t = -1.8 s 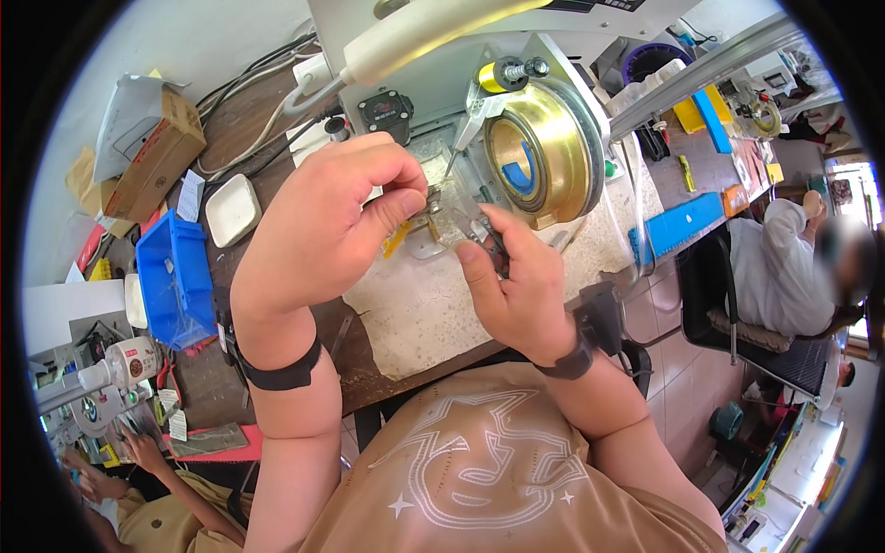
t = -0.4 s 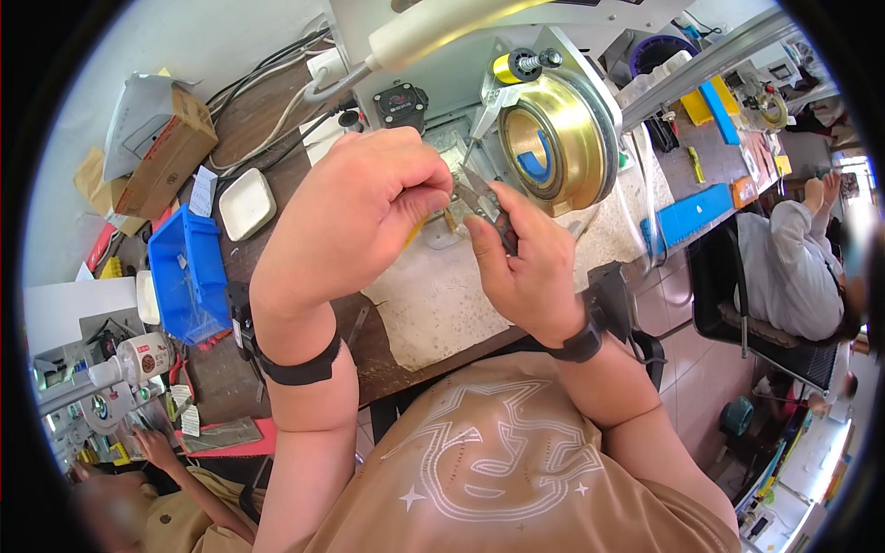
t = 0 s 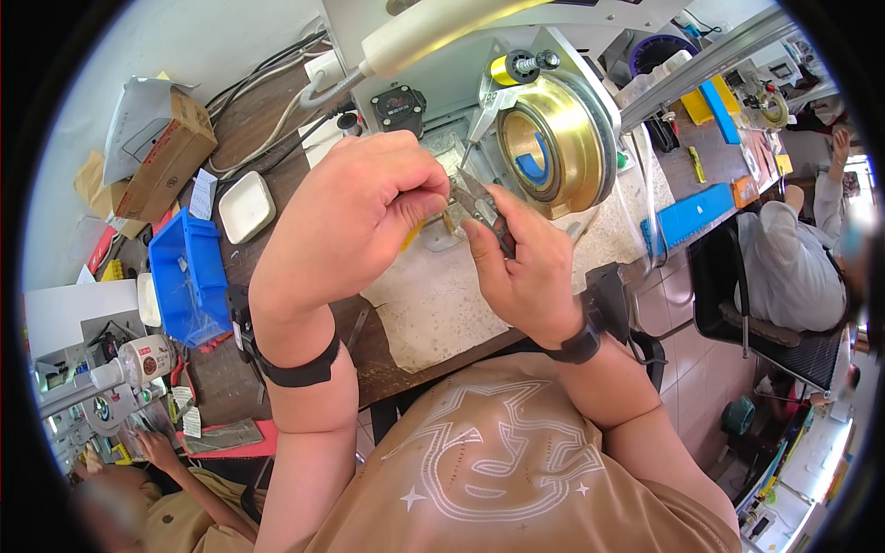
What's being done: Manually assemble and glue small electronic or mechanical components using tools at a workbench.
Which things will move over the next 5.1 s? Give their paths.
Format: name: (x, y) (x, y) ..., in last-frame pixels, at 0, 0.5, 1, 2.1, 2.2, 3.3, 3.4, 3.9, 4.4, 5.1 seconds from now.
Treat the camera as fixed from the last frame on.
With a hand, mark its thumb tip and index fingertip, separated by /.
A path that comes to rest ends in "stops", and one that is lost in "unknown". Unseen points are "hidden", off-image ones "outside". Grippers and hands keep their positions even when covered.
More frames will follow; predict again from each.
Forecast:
metal thread snips: (487, 212) (482, 211) (482, 208) (493, 213) (494, 213) (488, 210) (489, 214) (596, 241) (603, 224) (608, 237)
right hand: (471, 228)/(486, 187) (471, 227)/(482, 192) (470, 228)/(487, 187) (478, 231)/(495, 192) (477, 231)/(494, 192) (478, 225)/(490, 192) (479, 231)/(493, 198) (585, 249)/(594, 229) (603, 228)/(610, 211) (615, 242)/(615, 232)

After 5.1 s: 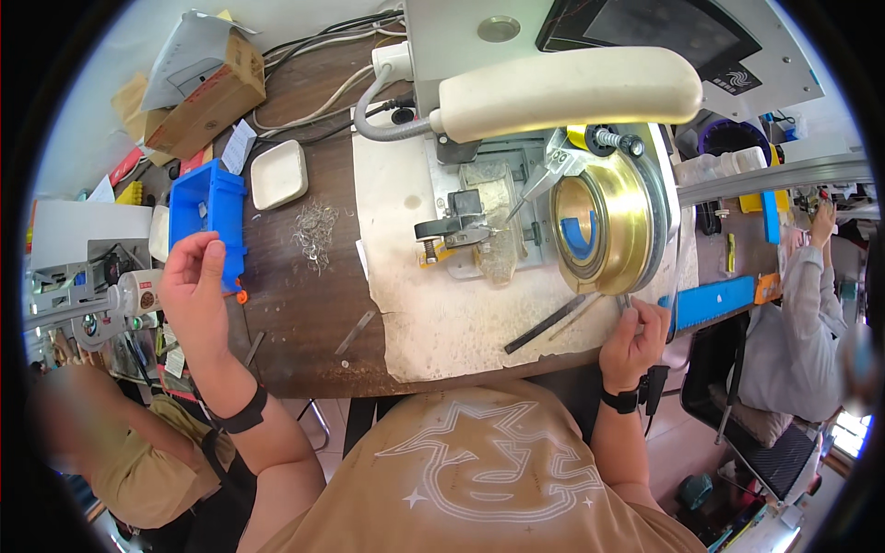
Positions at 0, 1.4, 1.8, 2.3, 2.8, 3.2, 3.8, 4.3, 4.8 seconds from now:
left hand: (213, 244)/(211, 236) (453, 224)/(456, 204) stops
right hand: (631, 310)/(633, 300) (527, 233)/(516, 213) (518, 223)/(513, 216) (523, 216)/(515, 213) (522, 208)/(511, 209) (526, 216)/(514, 222) (523, 210)/(511, 216) (522, 206)/(508, 213) (518, 205)/(505, 208)

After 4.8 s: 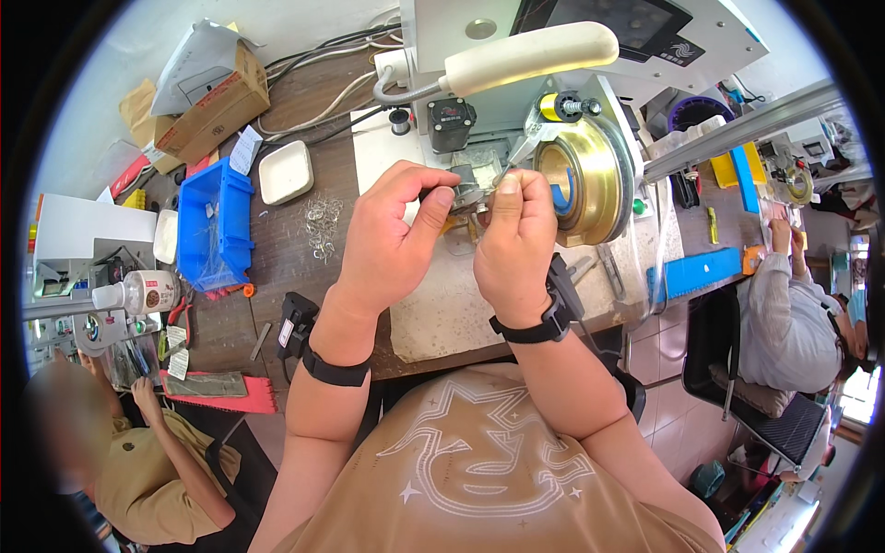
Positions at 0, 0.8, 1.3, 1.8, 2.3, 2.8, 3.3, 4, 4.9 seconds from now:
tiny thread-wrapped metal component: hidden hidden hidden hidden hidden hidden (493, 272) (522, 265) (525, 256)
left hand: (450, 192)/(451, 183) (451, 193)/(452, 182) (451, 194)/(452, 183) (447, 191)/(451, 184) (435, 212)/(439, 222) (421, 198)/(417, 196) (485, 278)/(479, 267) (513, 271)/(510, 263) (512, 258)/(516, 251)
right hand: (505, 181)/(494, 186) (525, 191)/(506, 181) (512, 190)/(500, 196) (511, 183)/(498, 185) (501, 186)/(491, 190) (497, 182)/(488, 192) (530, 241)/(524, 250) (533, 256)/(527, 260) (545, 252)/(537, 230)

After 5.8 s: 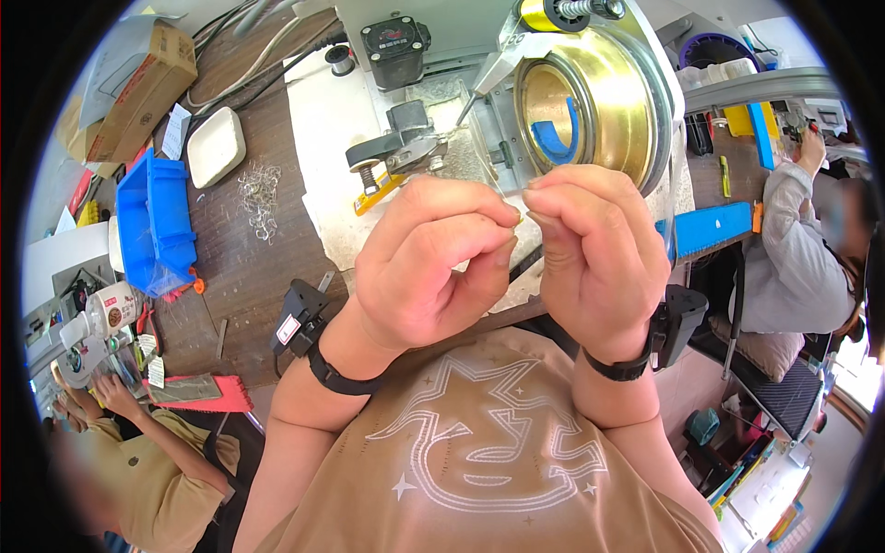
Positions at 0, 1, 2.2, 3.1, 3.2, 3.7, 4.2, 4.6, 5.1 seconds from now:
tiny thread-wrapped metal component: (521, 214) (510, 218) (516, 235) (504, 228) (504, 227) (505, 225) hidden hidden hidden
left hand: (501, 233)/(502, 229) (492, 232)/(499, 228) (505, 251)/(502, 236) (494, 241)/(490, 231) (493, 240)/(489, 229) (495, 241)/(489, 231) (480, 232)/(479, 227) (466, 232)/(462, 231) (470, 218)/(467, 218)
right hand: (534, 205)/(537, 188) (531, 202)/(531, 186) (535, 212)/(529, 194) (532, 209)/(534, 185) (530, 210)/(532, 187) (529, 217)/(522, 192) (543, 234)/(559, 214) (760, 200)/(759, 201) (732, 118)/(743, 115)

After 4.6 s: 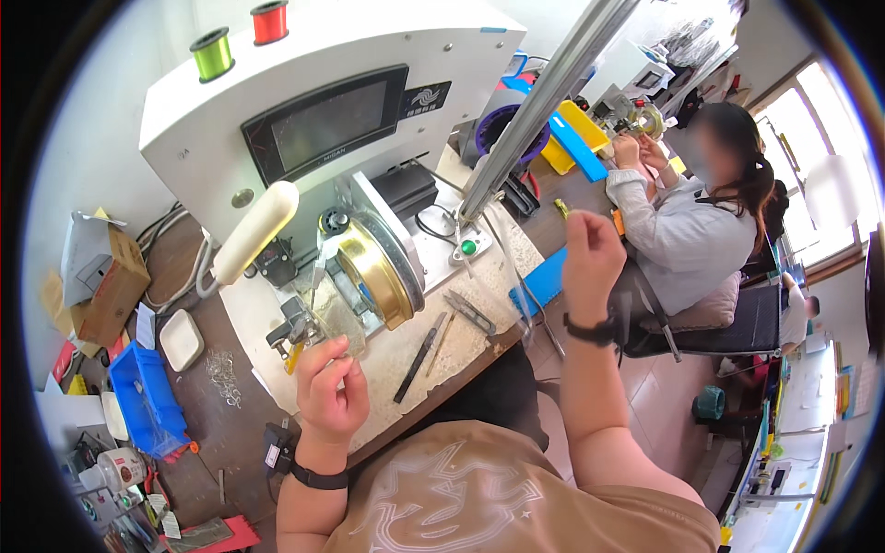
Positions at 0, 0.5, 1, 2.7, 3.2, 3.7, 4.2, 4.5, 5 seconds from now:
white glue bottle with teal needle tip: hidden hidden hidden (473, 337) (466, 341) (471, 338) (464, 339) (456, 332) (475, 338)
right hand: (572, 220)/(574, 220) (532, 170)/(546, 157) (500, 151)/(512, 143) (483, 359)/(483, 308) (471, 362)/(479, 316) (476, 358)/(481, 317) (470, 357)/(469, 320) (469, 347)/(459, 310) (479, 364)/(484, 314)

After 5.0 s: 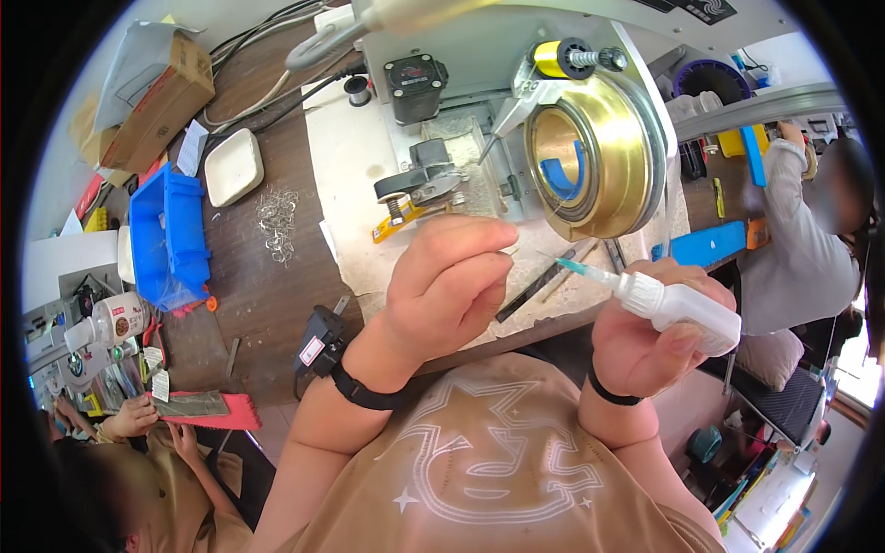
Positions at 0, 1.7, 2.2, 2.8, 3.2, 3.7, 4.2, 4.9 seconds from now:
white glue bottle with teal needle tip: (680, 310) (656, 298) (655, 299) (656, 299) (661, 300) (659, 298) (657, 299) (635, 295)
right hand: (683, 349)/(692, 282) (653, 329)/(676, 273) (652, 329)/(674, 273) (653, 327)/(675, 272) (656, 331)/(681, 281) (650, 326)/(681, 280) (651, 327)/(678, 280) (604, 291)/(629, 279)

